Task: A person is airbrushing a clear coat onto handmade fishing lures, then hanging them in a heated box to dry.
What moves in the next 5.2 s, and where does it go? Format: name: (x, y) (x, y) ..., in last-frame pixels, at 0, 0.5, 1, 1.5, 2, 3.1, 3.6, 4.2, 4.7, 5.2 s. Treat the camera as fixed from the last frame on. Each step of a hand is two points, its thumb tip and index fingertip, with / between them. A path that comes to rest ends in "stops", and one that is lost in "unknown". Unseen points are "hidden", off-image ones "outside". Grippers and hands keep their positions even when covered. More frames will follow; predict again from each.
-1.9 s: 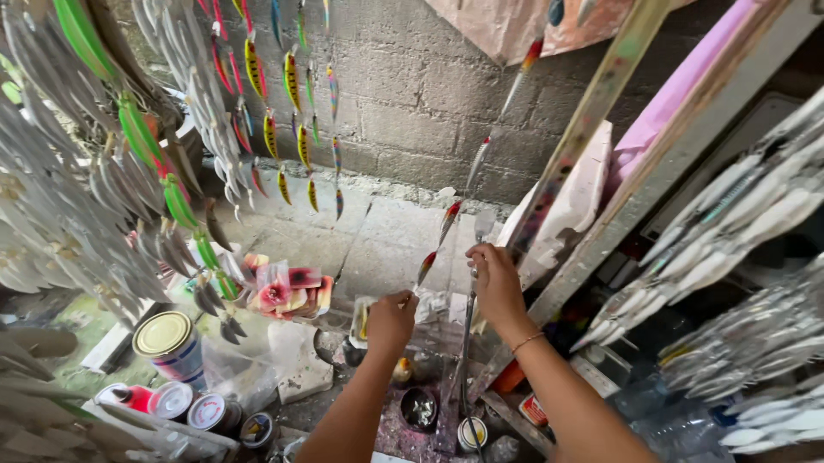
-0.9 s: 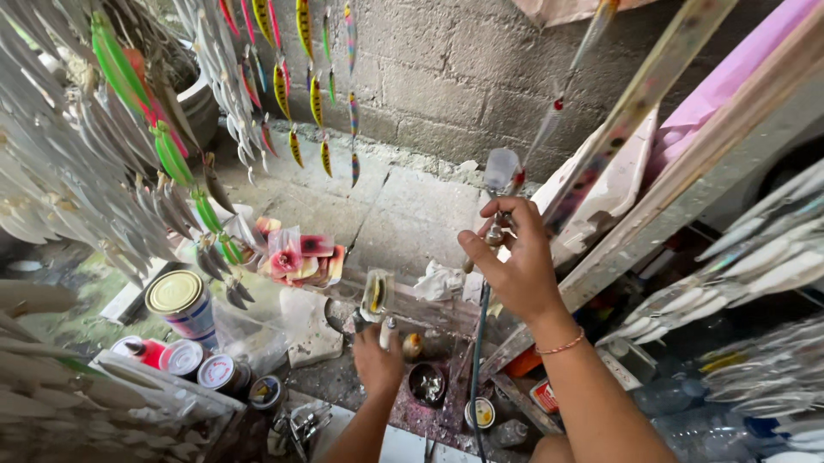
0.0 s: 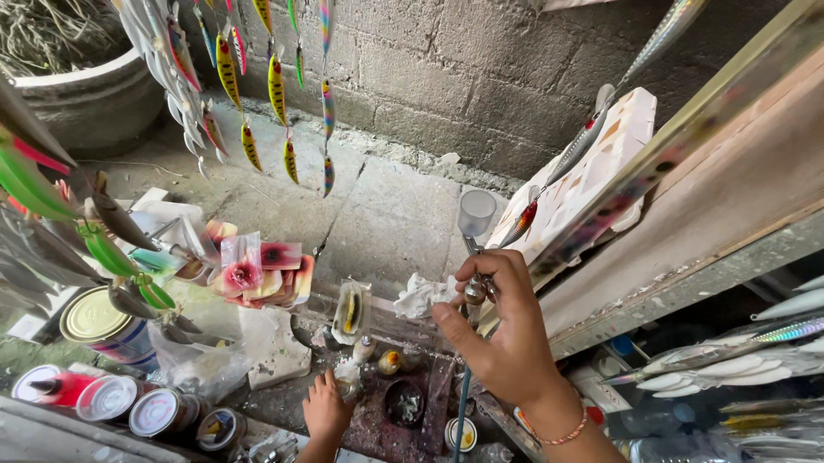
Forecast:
metal airbrush with translucent cup: (476, 280) (492, 282) (500, 305) (509, 332) (506, 347) (501, 352) (501, 351) (501, 351) (508, 343) (553, 335)
small clear plastic mixing cup: (348, 379) (338, 383) (353, 319) (439, 285) (458, 272) (470, 262) (470, 260) (468, 261) (450, 285) (371, 317)
left hand: (360, 397)/(330, 371) (355, 387)/(319, 370) (395, 329)/(332, 286) (463, 309)/(441, 211) (470, 302)/(483, 205) (478, 296)/(507, 207) (478, 292)/(507, 205) (477, 295)/(506, 207) (461, 302)/(467, 214) (396, 334)/(344, 286)
right hand: (441, 306)/(458, 281) (455, 299)/(469, 282) (466, 306)/(483, 299) (476, 339)/(491, 339) (472, 348)/(489, 349) (469, 353)/(485, 354) (469, 353)/(485, 353) (468, 351)/(484, 352) (477, 347)/(492, 350) (521, 345)/(532, 348)

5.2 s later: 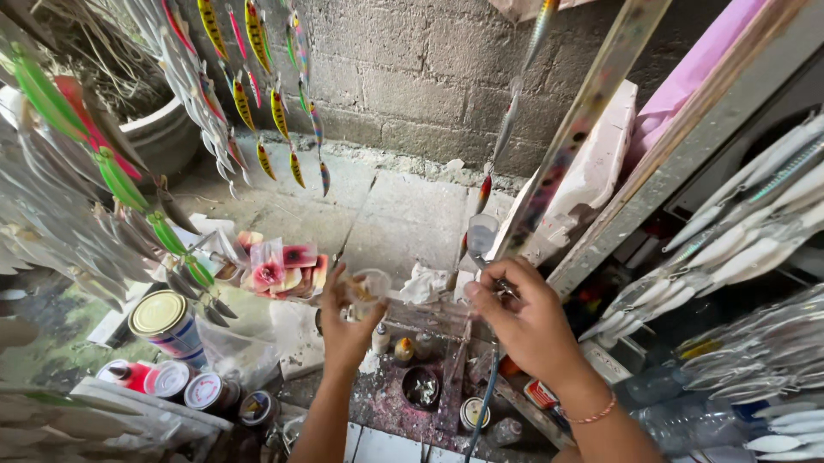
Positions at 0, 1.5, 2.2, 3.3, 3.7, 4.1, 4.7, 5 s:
metal airbrush with translucent cup: (496, 279) (531, 269) (540, 278) (600, 261) (693, 145) (667, 105) (658, 91) (692, 16)
string of red-headed silver lures: (497, 148) (497, 148) (497, 148) (503, 185) (500, 189) (507, 183) (507, 177) (508, 175)
small clear plastic mixing cup: (367, 292) (344, 379) stops
left hand: (387, 304)/(343, 268) (381, 354)/(375, 353) (351, 423)/(344, 421) (451, 324)/(462, 344) (446, 347)/(462, 352) (454, 346)/(469, 348) stops
right hand: (471, 289)/(481, 292) (519, 284)/(518, 296) (526, 294)/(527, 303) (597, 274)/(594, 244) (693, 162)/(705, 92) (665, 115)/(666, 74) (654, 95)/(665, 64) (684, 28)/(712, 7)

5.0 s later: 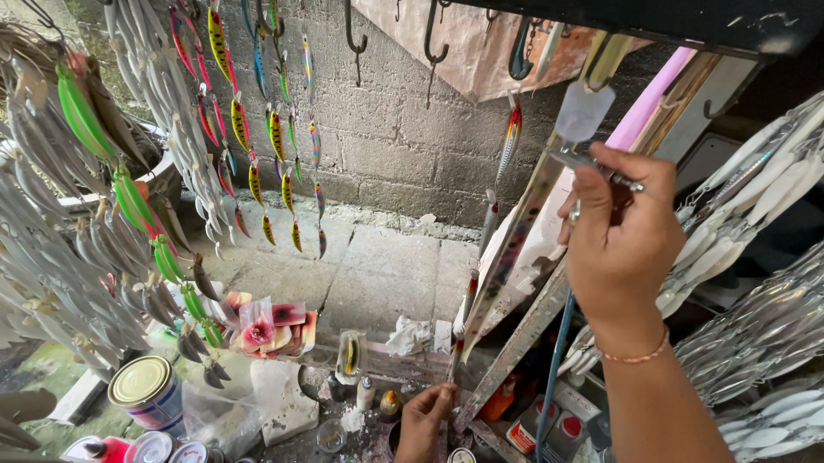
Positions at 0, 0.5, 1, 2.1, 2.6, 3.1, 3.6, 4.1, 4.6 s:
metal airbrush with translucent cup: (590, 165) (572, 207) (584, 205) (586, 170) (562, 213) (600, 123) (602, 146) (575, 203) (560, 224)
right hand: (585, 174)/(601, 158) (570, 215)/(577, 194) (579, 213)/(589, 196) (582, 180)/(596, 167) (560, 221)/(566, 202) (595, 128)/(607, 107) (599, 152)/(604, 136) (571, 208)/(585, 198) (557, 233)/(564, 211)

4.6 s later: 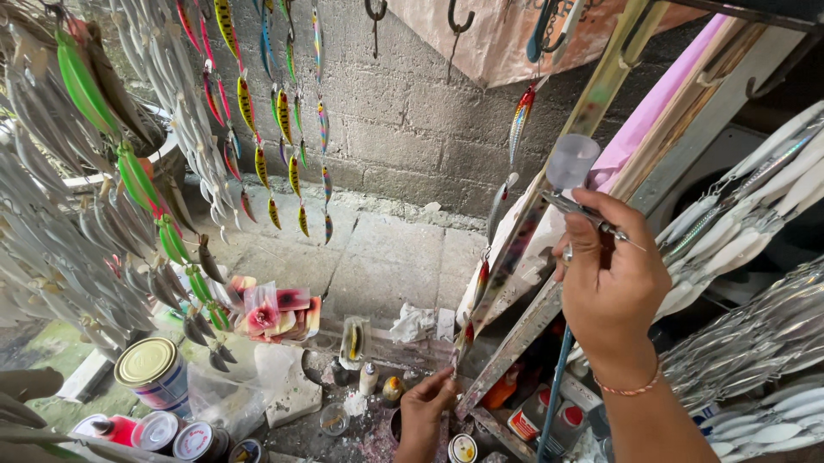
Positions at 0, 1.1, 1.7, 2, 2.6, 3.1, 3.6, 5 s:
metal airbrush with translucent cup: (579, 212) (629, 123) (615, 164) (641, 119) (627, 113) (615, 105) (621, 119) (647, 107)
right hand: (577, 221)/(584, 198) (625, 126)/(633, 114) (607, 170)/(626, 160) (638, 126)/(649, 113) (626, 114)/(639, 101) (613, 105)/(629, 92) (618, 119)/(633, 105) (640, 116)/(648, 96)

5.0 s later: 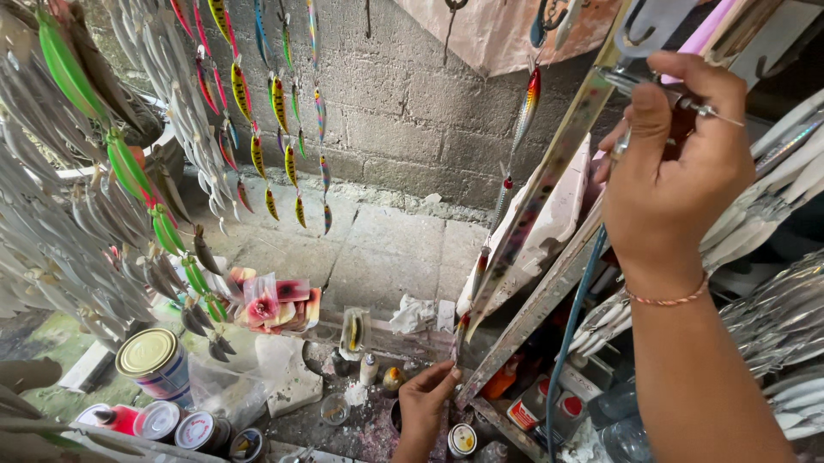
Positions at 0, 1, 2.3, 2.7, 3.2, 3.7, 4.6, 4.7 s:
metal airbrush with translucent cup: (654, 90) (602, 247) (606, 235) (566, 295) (607, 236) (593, 269) (569, 300) (582, 279)
left hand: (460, 375)/(454, 363) (471, 385)/(474, 375) (481, 394)/(478, 381) stops
right hand: (646, 99)/(654, 78) (602, 262)/(606, 243) (601, 245)/(604, 226) (565, 306)/(572, 288) (603, 244)/(613, 228) (588, 282)/(600, 265) (566, 309)/(578, 293) (580, 289)/(592, 277)

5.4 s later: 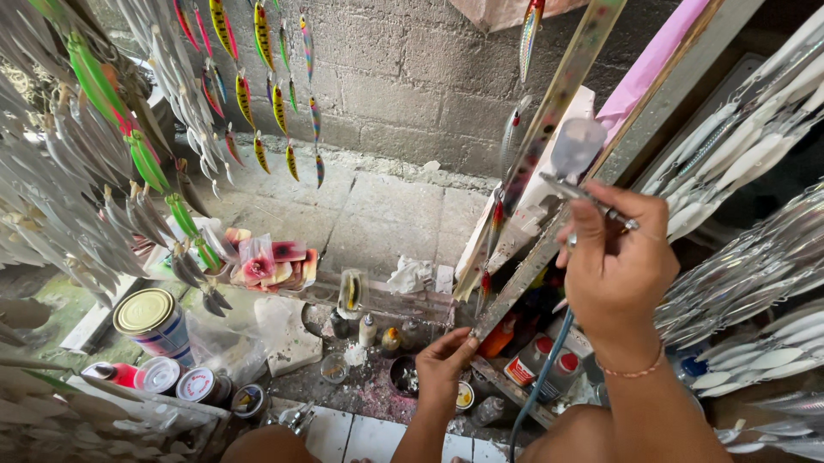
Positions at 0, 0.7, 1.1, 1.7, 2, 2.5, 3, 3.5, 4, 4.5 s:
metal airbrush with translucent cup: (586, 199) (590, 193) (590, 206) (598, 125) (592, 132) (605, 146) (564, 228) (568, 237) (611, 160) (616, 159)
right hand: (580, 208)/(596, 198) (585, 203)/(600, 192) (587, 216)/(597, 202) (595, 127)/(607, 115) (586, 132)/(599, 120) (601, 150)/(623, 108) (561, 235)/(569, 219) (565, 243)/(576, 229) (609, 172)/(621, 159) (614, 170)/(624, 155)

